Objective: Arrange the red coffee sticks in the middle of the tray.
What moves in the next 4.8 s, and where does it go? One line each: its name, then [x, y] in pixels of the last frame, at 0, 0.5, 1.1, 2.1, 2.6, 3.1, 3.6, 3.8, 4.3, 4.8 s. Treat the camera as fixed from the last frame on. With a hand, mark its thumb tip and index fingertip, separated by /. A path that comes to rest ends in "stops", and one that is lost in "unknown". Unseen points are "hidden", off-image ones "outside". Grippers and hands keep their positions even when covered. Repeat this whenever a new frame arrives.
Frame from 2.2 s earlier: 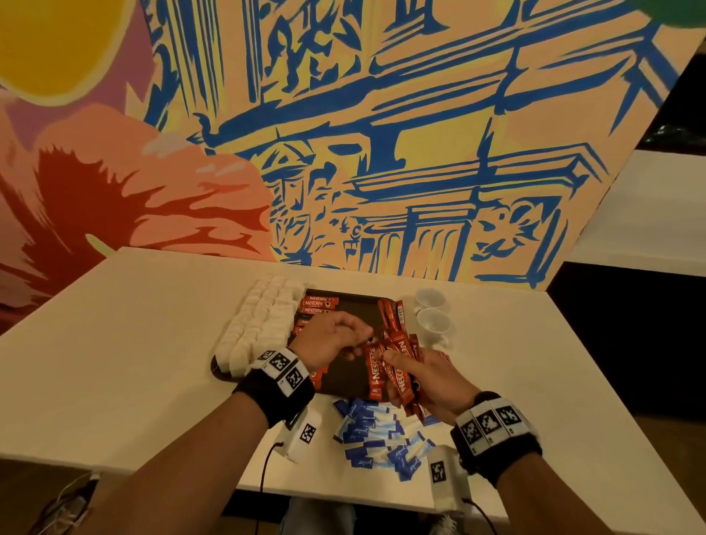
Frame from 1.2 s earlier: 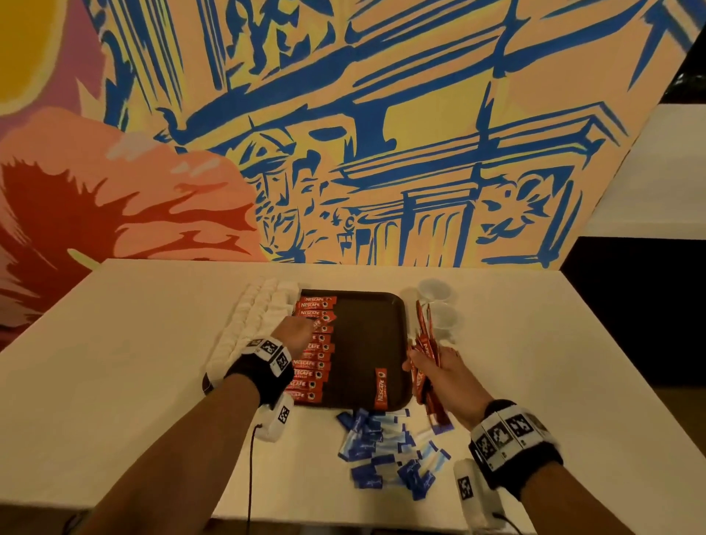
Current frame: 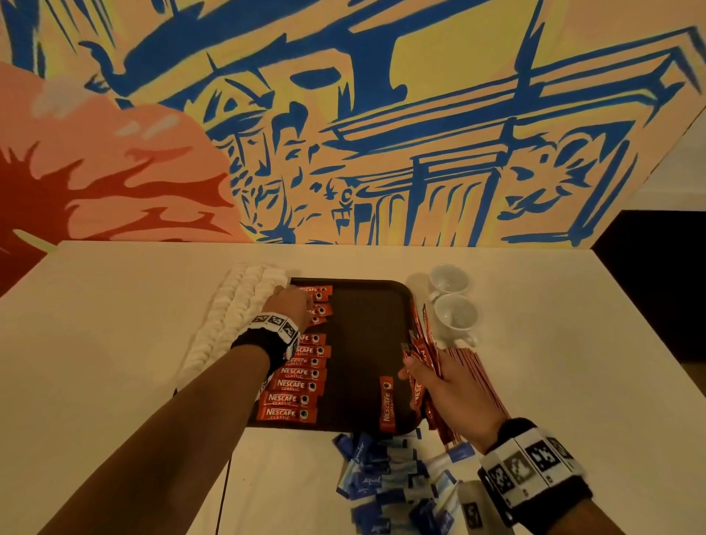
bunch of red coffee sticks: [425, 370] [425, 369] [425, 367] [467, 411] [426, 405] [429, 408] [400, 406] [403, 417] [373, 449] [415, 444]
red Nescafe stick: [387, 404] [387, 404] [387, 404] [404, 378] [373, 421] [282, 380] [289, 399] [292, 396] hidden hidden
red Nescafe stick: hidden hidden hidden hidden hidden hidden hidden hidden [349, 418] [328, 411]
left hand: [304, 311]/[307, 304] [310, 321]/[306, 311] [302, 308]/[307, 300] [393, 402]/[387, 397] [371, 446]/[362, 428] [272, 385]/[270, 378] [270, 404]/[279, 396] [282, 394]/[275, 384] [379, 417]/[365, 400] [317, 387]/[312, 376]
right hand: [410, 357]/[400, 365] [411, 356]/[401, 363] [410, 353]/[403, 361] [443, 395]/[437, 414] [402, 410]/[383, 412] [409, 401]/[398, 410] [382, 404]/[372, 408] [382, 413]/[375, 413] [359, 466]/[359, 455] [389, 461]/[391, 456]

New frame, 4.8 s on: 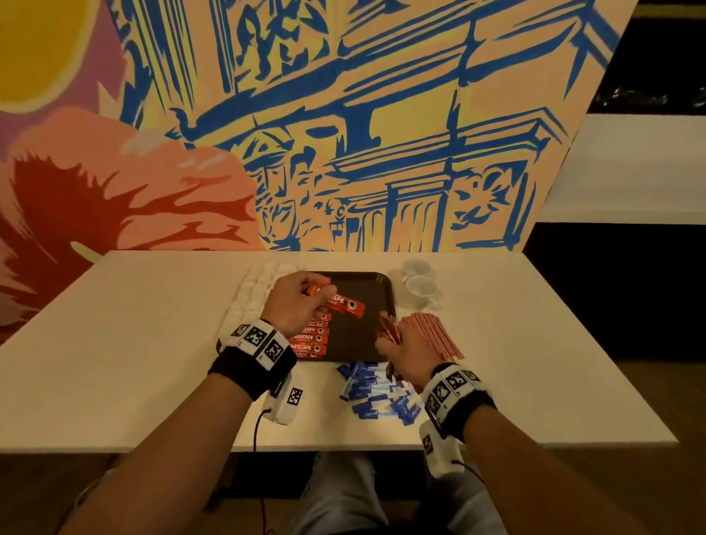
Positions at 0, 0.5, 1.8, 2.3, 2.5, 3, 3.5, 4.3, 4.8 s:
bunch of red coffee sticks: [390, 330] [407, 321] [438, 347] [436, 347] [433, 334] [378, 305] [340, 312] [335, 316] [346, 306]
red Nescafe stick: [340, 302] [351, 313] [373, 317] [363, 316] [334, 314] [272, 288] [285, 286] [311, 316] [312, 304]
red Nescafe stick: hidden [360, 324] [418, 340] [391, 339] [374, 331] [335, 307] [309, 329] stops
left hand: [334, 286]/[330, 284] [339, 302]/[338, 302] [373, 323]/[377, 306] [377, 322]/[378, 316] [351, 319]/[350, 313] [276, 297]/[282, 286] [281, 288]/[282, 285] [306, 324]/[308, 320] [303, 309]/[305, 307]
right hand: [375, 340]/[376, 340] [386, 309]/[387, 314] [417, 336]/[417, 332] [406, 348]/[408, 339] [403, 332]/[406, 325] [355, 309]/[357, 302] [327, 327]/[328, 322] [323, 332]/[324, 329] [331, 315]/[336, 317]

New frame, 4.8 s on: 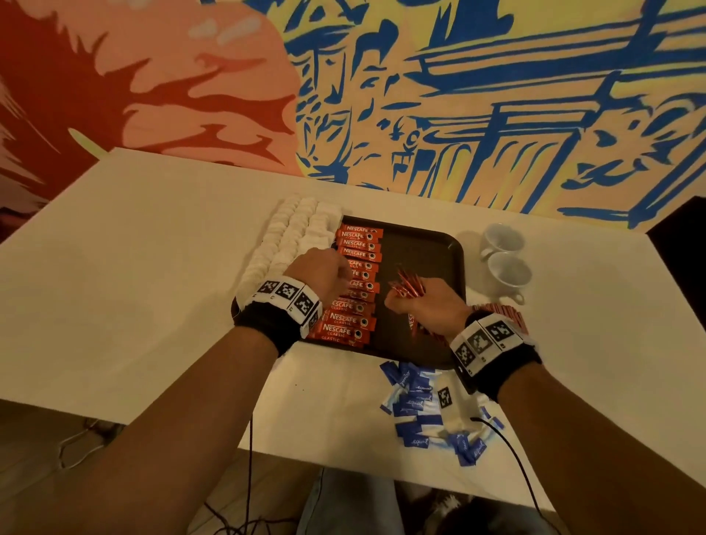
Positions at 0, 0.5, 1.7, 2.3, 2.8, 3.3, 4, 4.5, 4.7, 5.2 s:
bunch of red coffee sticks: [408, 290] [535, 346] [589, 354] [593, 356] [586, 369] [565, 376] [543, 388] [553, 340] [542, 323] [536, 314]
red Nescafe stick: hidden hidden [543, 378] [526, 320] [518, 333] [499, 324] [530, 339] [480, 309] [477, 311] [454, 344]
red Nescafe stick: hidden hidden hidden [532, 340] [514, 364] [524, 366] [489, 353] [464, 344] [452, 343] [461, 364]
left hand: [346, 282]/[349, 278] [477, 326]/[480, 315] [535, 390]/[532, 385] [495, 344]/[492, 329] [479, 363]/[476, 344] [464, 353]/[457, 341] [491, 361]/[482, 388] [416, 291]/[421, 348] [439, 291]/[404, 356] [446, 362]/[398, 376]
right hand: [386, 300]/[391, 302] [515, 306]/[498, 322] [589, 333]/[551, 320] [561, 329]/[537, 327] [557, 339]/[525, 338] [520, 365]/[507, 355] [490, 399]/[492, 390] [502, 363]/[498, 346] [488, 371]/[486, 306] [476, 339]/[485, 335]

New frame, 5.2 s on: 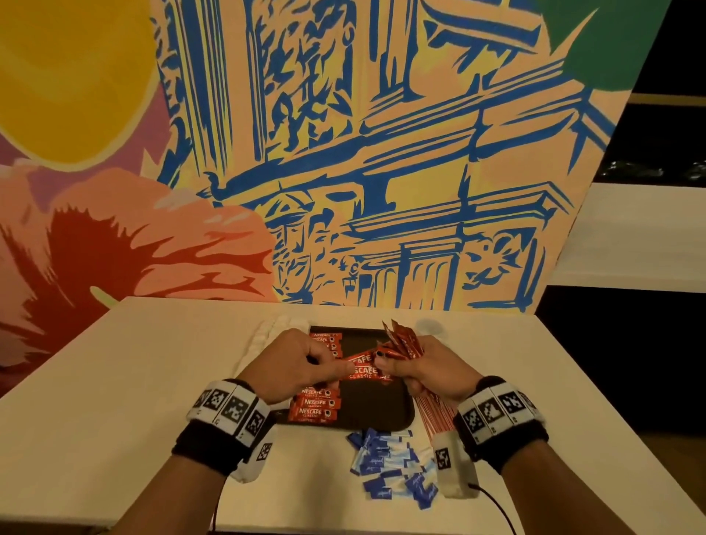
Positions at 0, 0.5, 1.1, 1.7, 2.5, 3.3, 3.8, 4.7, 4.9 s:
bunch of red coffee sticks: [402, 343] [380, 342] [374, 330] [344, 357] [330, 364] [351, 342] [374, 361] [387, 392] [399, 403]
red Nescafe stick: [360, 359] [343, 358] [315, 319] [311, 354] [315, 360] hidden hidden hidden hidden
red Nescafe stick: [367, 372] [347, 373] [346, 352] [321, 374] [317, 385] [319, 366] hidden hidden hidden
left hand: [355, 365]/[337, 384] [347, 362]/[350, 363] [303, 327]/[303, 326] [298, 352]/[304, 352] [309, 364]/[312, 362] [324, 338]/[326, 340] [363, 345]/[363, 335] [371, 384]/[376, 382] [375, 392]/[382, 391]
right hand: [376, 361]/[382, 360] [363, 363]/[367, 357] [354, 343]/[363, 349] [334, 375]/[341, 375] [319, 380]/[328, 373] [336, 350]/[341, 352] [356, 373]/[358, 361] [364, 413]/[367, 393] [375, 421]/[372, 406]

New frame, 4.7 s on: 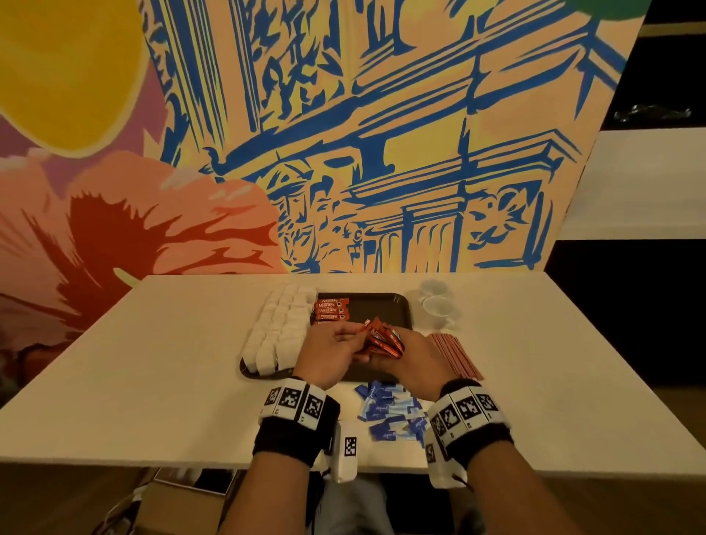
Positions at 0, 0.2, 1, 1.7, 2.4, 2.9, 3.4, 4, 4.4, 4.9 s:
bunch of red coffee sticks: [383, 341] [392, 348] [442, 350] [435, 350] [447, 346] [452, 345] [448, 346] [419, 317] [420, 290] [400, 286]
red Nescafe stick: hidden hidden [398, 360] [385, 355] [384, 357] [403, 364] [408, 333] [360, 308] [362, 303] [299, 294]
red Nescafe stick: hidden hidden [398, 339] [392, 339] [400, 327] [404, 327] [420, 332] [389, 311] [378, 295] [361, 290]
left hand: [367, 333]/[372, 331] [371, 340]/[376, 339] [383, 346]/[384, 340] [399, 365]/[395, 352] [402, 358]/[405, 346] [418, 365]/[416, 348] [421, 339]/[408, 315] [377, 304]/[376, 305] [360, 296]/[362, 297] [292, 300]/[296, 296]
right hand: [361, 360]/[364, 343] [370, 365]/[368, 353] [414, 349]/[418, 352] [409, 351]/[416, 351] [422, 344]/[418, 353] [427, 345]/[426, 354] [425, 345]/[426, 350] [399, 321]/[402, 330] [397, 292]/[395, 298] [380, 293]/[376, 292]

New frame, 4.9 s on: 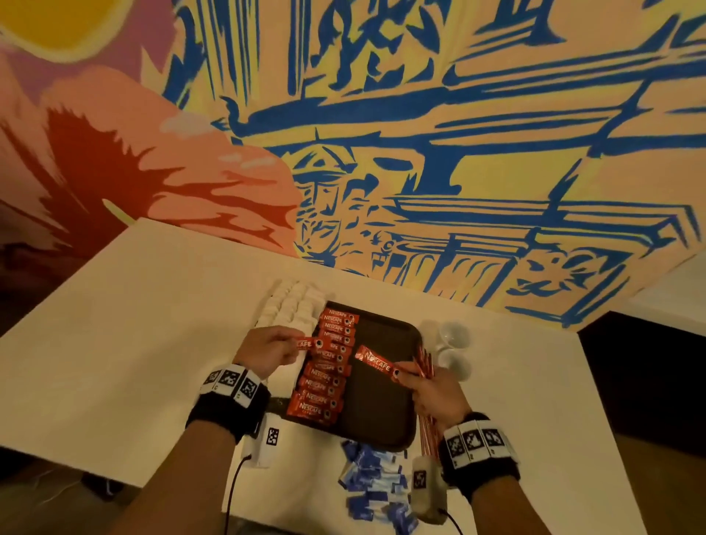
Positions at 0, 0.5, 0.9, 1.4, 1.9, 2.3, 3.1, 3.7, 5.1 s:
bunch of red coffee sticks: [425, 373] [386, 349] [365, 343] [360, 348] [372, 343] [405, 324] [492, 344] [451, 276] [429, 313]
red Nescafe stick: [306, 343] [296, 326] [324, 326] [337, 332] [340, 334] hidden hidden hidden hidden
red Nescafe stick: [378, 363] [354, 352] [334, 352] [334, 355] [334, 355] hidden hidden hidden hidden
red Nescafe stick: hidden hidden hidden hidden hidden hidden [451, 359] [393, 288] [375, 324]
left hand: [295, 348]/[302, 343] [284, 330]/[294, 330] [313, 329]/[316, 327] [323, 335]/[330, 338] [325, 329]/[334, 327] [362, 316]/[364, 311] [448, 391]/[432, 364] [383, 307]/[374, 296] [362, 317]/[369, 314]
right hand: [399, 373]/[395, 369] [369, 359]/[368, 354] [351, 353]/[354, 353] [352, 357]/[353, 357] [360, 348]/[362, 348] [387, 318]/[378, 331] [486, 321]/[463, 322] [416, 273]/[414, 280] [398, 319]/[400, 322]

